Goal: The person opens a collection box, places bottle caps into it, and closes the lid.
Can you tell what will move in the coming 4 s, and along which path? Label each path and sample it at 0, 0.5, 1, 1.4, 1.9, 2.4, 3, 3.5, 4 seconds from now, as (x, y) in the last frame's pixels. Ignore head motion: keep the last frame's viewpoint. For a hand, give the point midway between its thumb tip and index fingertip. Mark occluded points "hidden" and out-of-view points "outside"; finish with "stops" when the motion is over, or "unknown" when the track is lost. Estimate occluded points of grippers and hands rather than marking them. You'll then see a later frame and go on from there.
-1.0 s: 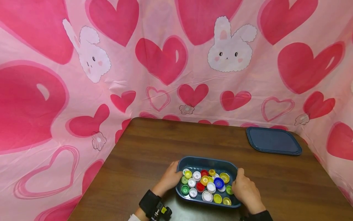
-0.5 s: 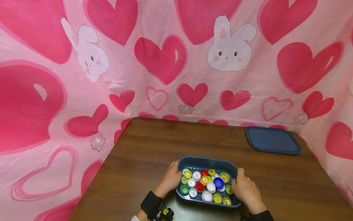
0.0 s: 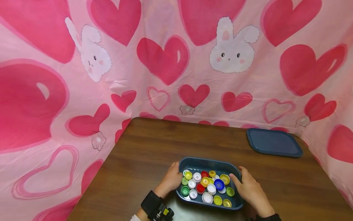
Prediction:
blue rectangular plastic lid: (274, 142) (274, 142) (274, 142) (274, 142) (275, 143) (277, 141) (289, 132) (285, 135) hidden
right hand: (234, 172) (249, 160) (261, 150) (261, 149) (260, 150) (263, 147) (302, 131) (315, 146) unknown

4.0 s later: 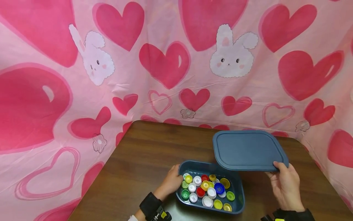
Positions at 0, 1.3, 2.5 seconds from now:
blue rectangular plastic lid: hidden (210, 173) (211, 185)
left hand: (180, 172) (180, 152) (182, 166)

